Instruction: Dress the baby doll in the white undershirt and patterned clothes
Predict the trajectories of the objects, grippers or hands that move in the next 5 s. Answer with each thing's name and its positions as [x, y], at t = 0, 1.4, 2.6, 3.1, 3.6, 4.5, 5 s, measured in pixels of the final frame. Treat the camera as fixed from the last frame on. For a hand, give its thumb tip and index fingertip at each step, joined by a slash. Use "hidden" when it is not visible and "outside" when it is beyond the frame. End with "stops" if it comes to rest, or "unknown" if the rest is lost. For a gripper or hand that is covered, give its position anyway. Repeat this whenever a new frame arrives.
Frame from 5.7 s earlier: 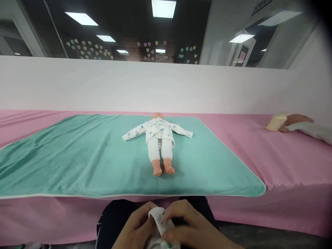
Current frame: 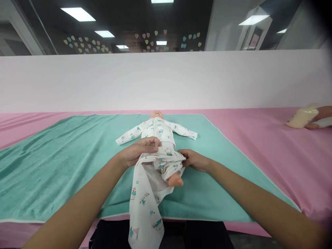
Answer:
white patterned baby pants: [155, 181] [156, 179] [153, 175] [149, 180] [151, 177] [152, 179] [149, 177]
baby doll in patterned shirt: [158, 136] [162, 135] [158, 133] [151, 136] stops
left hand: [157, 149]/[157, 148] [145, 161]/[146, 163] [151, 139]/[146, 144] [150, 137]/[146, 144] [146, 135]/[148, 141] [152, 150]/[154, 149] [149, 141]/[150, 146]
right hand: [182, 166]/[178, 159] [163, 145]/[161, 146] [155, 151]/[152, 152] [153, 148]/[151, 150] [160, 146]/[163, 151] [159, 150]/[157, 153] [157, 156]/[150, 156]

